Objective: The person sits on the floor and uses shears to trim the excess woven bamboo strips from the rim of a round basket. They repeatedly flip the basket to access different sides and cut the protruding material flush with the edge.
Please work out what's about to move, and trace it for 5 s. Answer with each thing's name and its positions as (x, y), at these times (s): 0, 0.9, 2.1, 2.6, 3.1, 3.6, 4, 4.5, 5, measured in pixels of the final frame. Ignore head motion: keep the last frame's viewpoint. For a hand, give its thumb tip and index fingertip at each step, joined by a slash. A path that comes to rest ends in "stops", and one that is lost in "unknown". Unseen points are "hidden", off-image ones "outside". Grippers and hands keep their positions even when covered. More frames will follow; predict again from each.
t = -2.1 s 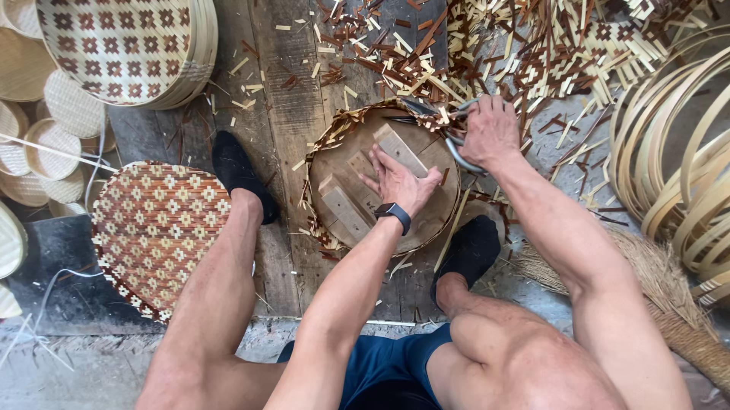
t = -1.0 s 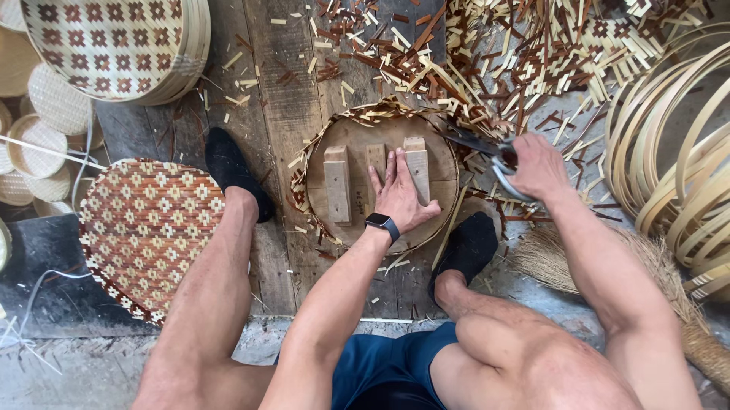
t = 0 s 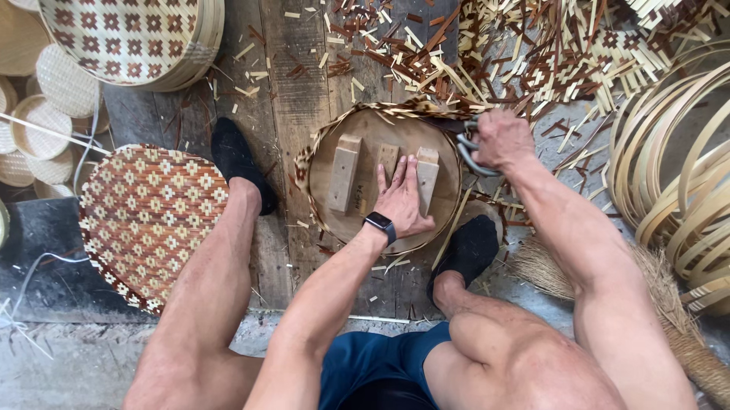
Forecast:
large metal shears: (465, 134) (457, 132) (469, 135) (459, 129) (466, 142) (461, 140) (475, 128) (476, 183) (483, 156)
left hand: (431, 221)/(407, 155) (423, 230)/(418, 165) (392, 236)/(419, 199) (394, 125)/(338, 162) (417, 140)/(352, 151) (428, 147)/(358, 145) (432, 150)/(362, 146) (430, 146)/(360, 145) (441, 167)/(369, 141)
right hand: (484, 136)/(496, 133) (469, 145)/(494, 132) (482, 140)/(500, 145) (473, 137)/(486, 120) (469, 147)/(497, 144) (458, 139)/(491, 129) (484, 138)/(503, 127) (479, 197)/(496, 192) (479, 166)/(505, 160)

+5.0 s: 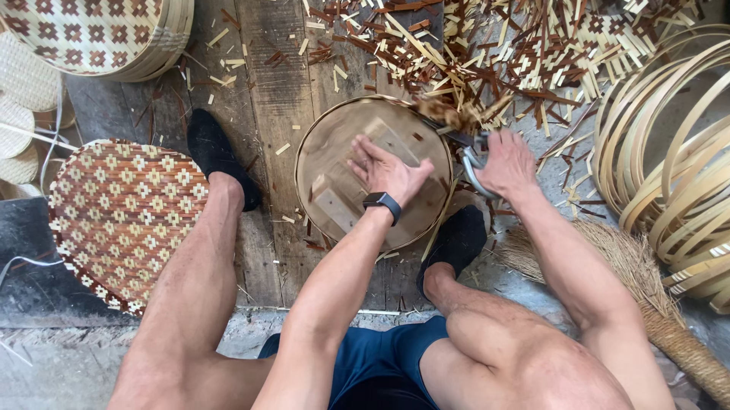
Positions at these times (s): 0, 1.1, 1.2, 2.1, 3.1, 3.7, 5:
large metal shears: (471, 148) (442, 119) (449, 125) (528, 135) (483, 44) (508, 114) (508, 114)
left hand: (429, 161)/(354, 135) (430, 192)/(380, 133) (426, 198)/(382, 137) (417, 215)/(397, 144) (418, 215)/(396, 145) (413, 105)/(411, 97) (322, 118)/(312, 114)
right hand: (467, 159)/(493, 152) (456, 127)/(473, 116) (464, 132)/(480, 130) (510, 142)/(524, 152) (466, 62)/(479, 71) (446, 155)/(452, 150) (440, 183)/(451, 178)

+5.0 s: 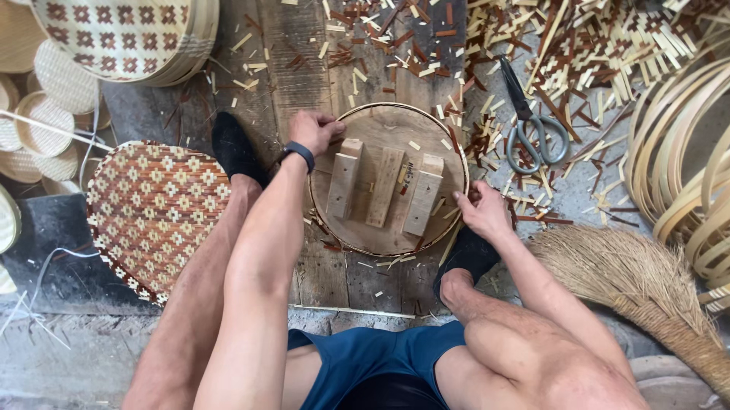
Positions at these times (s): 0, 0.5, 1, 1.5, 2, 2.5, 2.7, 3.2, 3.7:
round wooden mold with block handles: (388, 180) (398, 174) (397, 151) (397, 150) (388, 151) (448, 164) (448, 162) (475, 204) (427, 147)
round patterned woven bamboo basket: (388, 180) (398, 174) (397, 151) (397, 150) (379, 147) (442, 136) (442, 134) (380, 126) (256, 108)
left hand: (340, 125)/(331, 120) (324, 188)/(321, 200) (376, 227)/(372, 229) (360, 219)/(344, 215) (335, 196)/(316, 186) (390, 206)/(369, 155) (377, 195)/(365, 145) (304, 149)/(307, 126) (101, 103)/(139, 152)
right hand: (457, 196)/(468, 190) (467, 193)/(471, 192) (464, 196)/(466, 193) (466, 193)/(478, 185) (416, 187)/(419, 157) (445, 180)/(440, 149) (440, 180)/(434, 148) (519, 245)/(498, 209) (469, 180)/(453, 155)

